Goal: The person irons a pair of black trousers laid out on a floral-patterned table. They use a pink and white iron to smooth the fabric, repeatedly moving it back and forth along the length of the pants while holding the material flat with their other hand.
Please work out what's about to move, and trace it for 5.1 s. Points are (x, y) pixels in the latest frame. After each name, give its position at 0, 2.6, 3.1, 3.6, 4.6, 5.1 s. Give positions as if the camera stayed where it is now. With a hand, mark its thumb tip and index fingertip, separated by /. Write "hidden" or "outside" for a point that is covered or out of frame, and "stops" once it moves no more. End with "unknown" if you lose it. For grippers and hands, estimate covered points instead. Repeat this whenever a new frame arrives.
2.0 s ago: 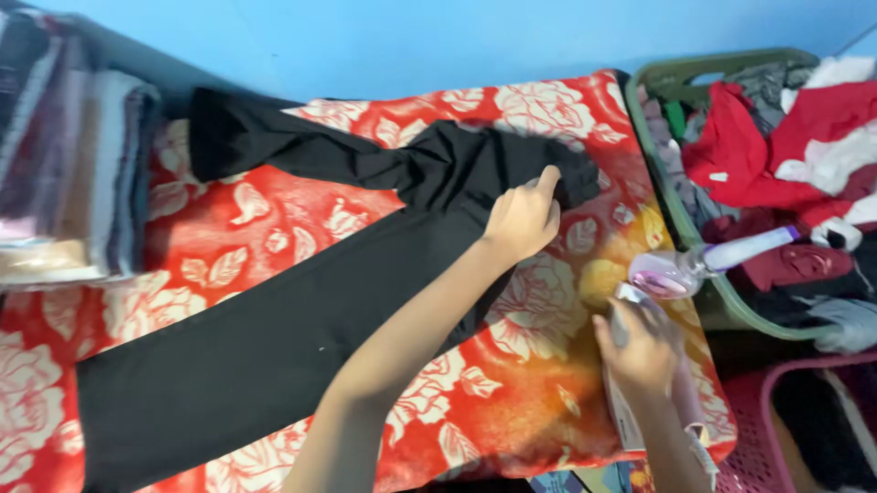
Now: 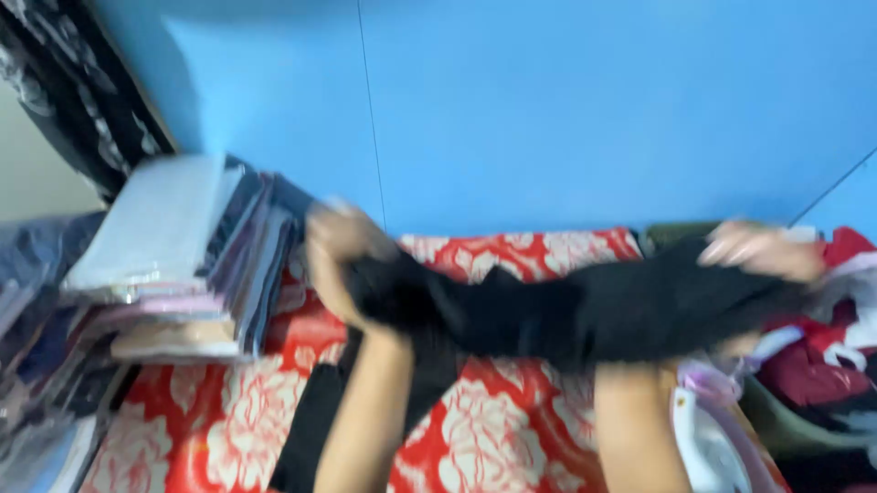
black trousers: (534, 318) (650, 270) (621, 245) (547, 339) (514, 349) (501, 360)
left hand: (383, 247)/(415, 231) (654, 385)/(602, 313) (421, 380)/(420, 377) (386, 380)/(381, 380) (365, 417)/(349, 401) (353, 392)/(347, 395)

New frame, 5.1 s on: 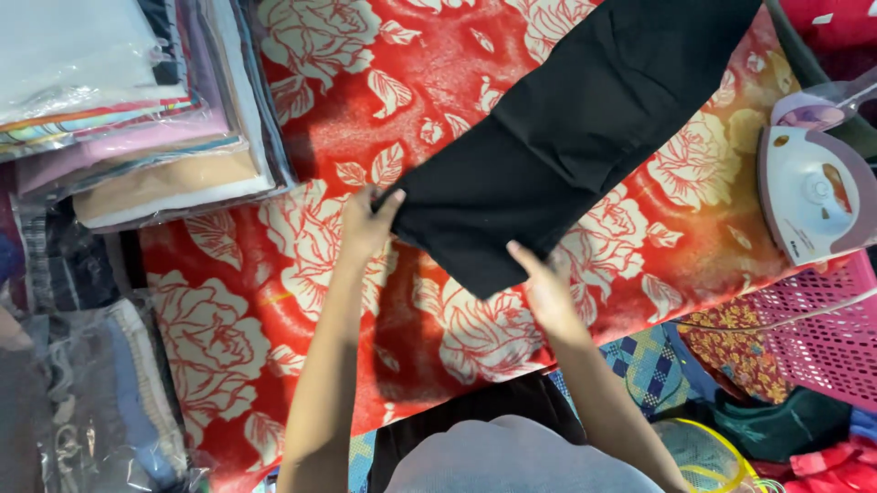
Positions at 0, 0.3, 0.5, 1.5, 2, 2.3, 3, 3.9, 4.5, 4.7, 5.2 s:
black trousers: (589, 116) (558, 117) (551, 118) (540, 105) (563, 98) (559, 108) (566, 97) (550, 132) (552, 137) (547, 149) (574, 128)
left hand: (398, 195)/(387, 201) (325, 200)/(292, 185) (367, 218)/(350, 192) (352, 241)/(337, 250) (341, 255)/(330, 260) (342, 257)/(336, 265) (364, 266)/(353, 282) (347, 235)/(322, 210) (263, 202)/(251, 215) (238, 197)/(240, 214) (258, 185)/(247, 199)
right hand: (498, 231)/(510, 231) (425, 284)/(419, 302) (509, 221)/(512, 217) (588, 173)/(587, 153) (634, 123)/(662, 95) (660, 97)/(678, 60) (663, 121)/(675, 111) (632, 68)/(633, 51) outside outside/(660, 3) outside

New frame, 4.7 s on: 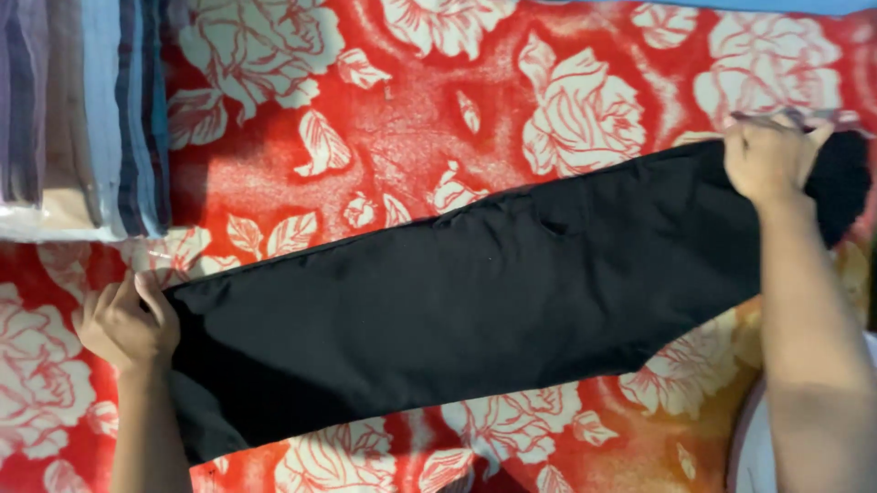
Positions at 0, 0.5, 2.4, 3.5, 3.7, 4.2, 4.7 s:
black trousers: (507, 294) (531, 304) (491, 323) stops
clear purple spray bottle: outside outside outside (558, 468) outside outside outside
left hand: (141, 277)/(148, 286) (147, 287)/(136, 295) (469, 356)/(452, 311) (213, 408)/(190, 391) (181, 436)/(162, 411) (172, 440)/(157, 411) (192, 423)/(170, 407)
right hand: (740, 118)/(748, 138) (785, 126)/(781, 127) outside (537, 476)/(537, 461) outside outside outside

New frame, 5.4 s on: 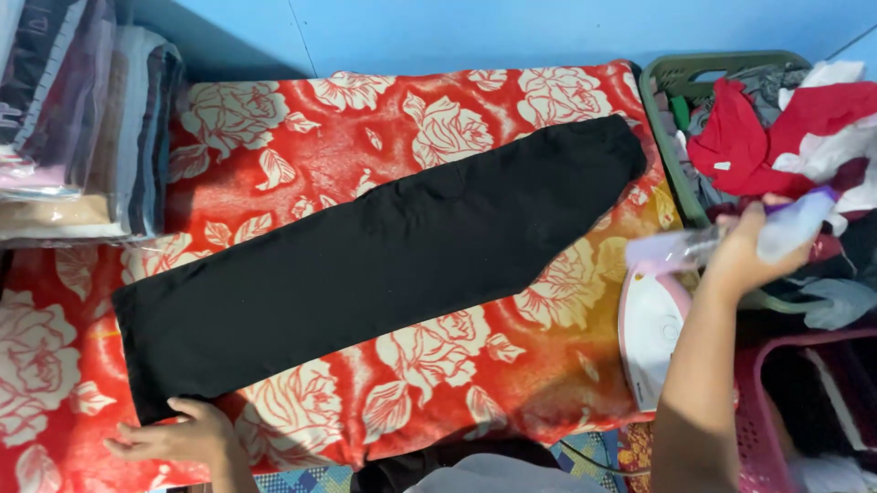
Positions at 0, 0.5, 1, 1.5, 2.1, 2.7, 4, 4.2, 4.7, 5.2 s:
pink and white iron: (652, 336) (653, 315) (523, 330) (205, 272) (202, 289) (209, 314) (274, 301) (279, 346) (255, 352) (193, 383)
clear purple spray bottle: (726, 242) (686, 206) (686, 206) hidden hidden hidden hidden hidden hidden hidden
left hand: (171, 403)/(120, 422) (182, 419)/(150, 409) (141, 376)/(102, 364) (178, 314)/(171, 285) (179, 316)/(173, 287) (158, 315)/(154, 294) (163, 316)/(160, 308) (157, 315)/(157, 308) (168, 320)/(159, 310) (159, 319)/(160, 310)
right hand: (732, 221)/(771, 208) (667, 253)/(702, 264) (560, 281)/(579, 297) (243, 257)/(263, 242) (234, 286)/(264, 279) (228, 305)/(259, 297) (284, 279)/(324, 280) (284, 369)/(315, 355) (256, 334)/(300, 326) (180, 360)/(196, 336)

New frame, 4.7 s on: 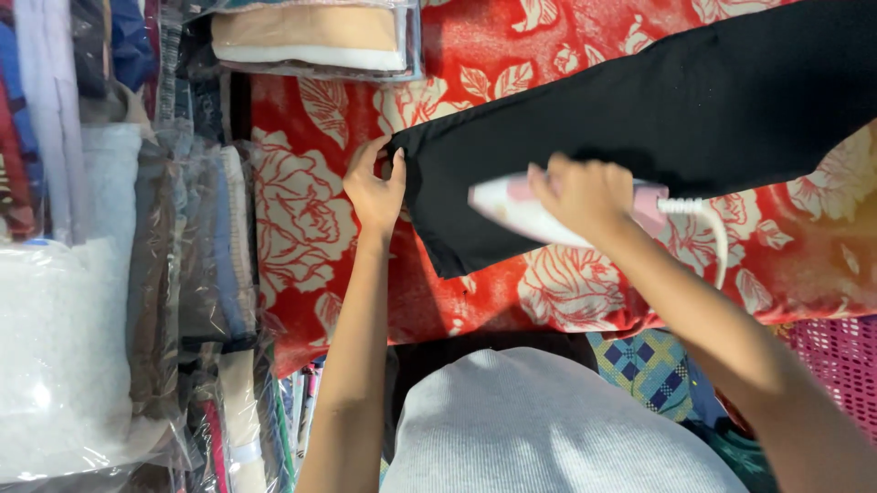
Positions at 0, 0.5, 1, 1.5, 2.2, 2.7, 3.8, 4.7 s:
pink and white iron: (565, 205) (481, 225) (471, 184) (474, 193) (487, 180) (490, 179) (483, 175) (548, 130)
left hand: (397, 148)/(389, 134) (390, 145)/(390, 133) (390, 140)/(387, 134) (397, 137)/(397, 125) (407, 143)/(406, 130) (400, 149)/(404, 127) (419, 141)/(416, 116) (469, 153)/(443, 112)
right hand: (530, 185)/(566, 185) (454, 197)/(454, 174) (444, 143)/(444, 118) (445, 154)/(448, 125) (464, 137)/(466, 111) (468, 139)/(462, 111) (460, 123)/(462, 96) (534, 78)/(536, 51)

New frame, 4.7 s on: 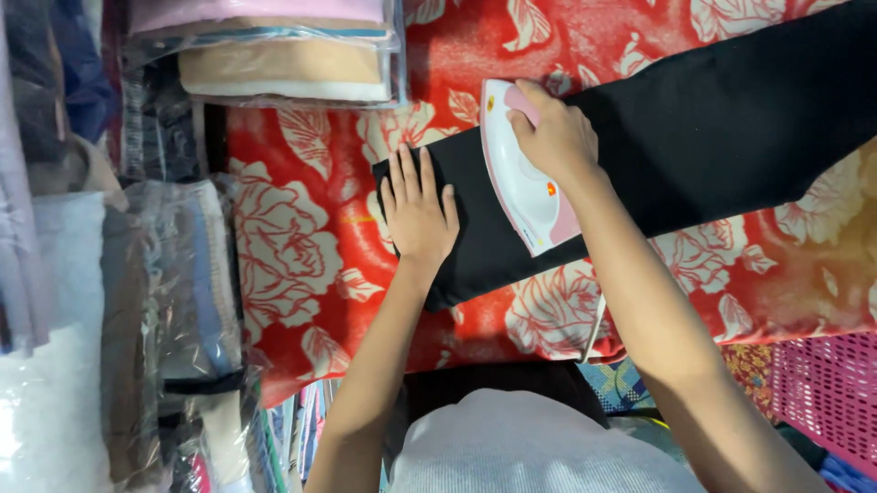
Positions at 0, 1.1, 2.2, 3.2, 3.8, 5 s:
pink and white iron: (530, 167) (579, 169) (610, 159) (578, 166) (523, 178) (543, 255)
left hand: (452, 190)/(424, 151) (485, 178)/(450, 131) (491, 180)/(453, 130) (416, 188)/(384, 145) (370, 190)/(366, 158) (385, 184)/(381, 153)
right hand: (514, 118)/(515, 88) (566, 118)/(569, 87) (595, 110)/(594, 83) (544, 137)/(536, 120) (471, 174)/(491, 165) (490, 251)/(508, 236)

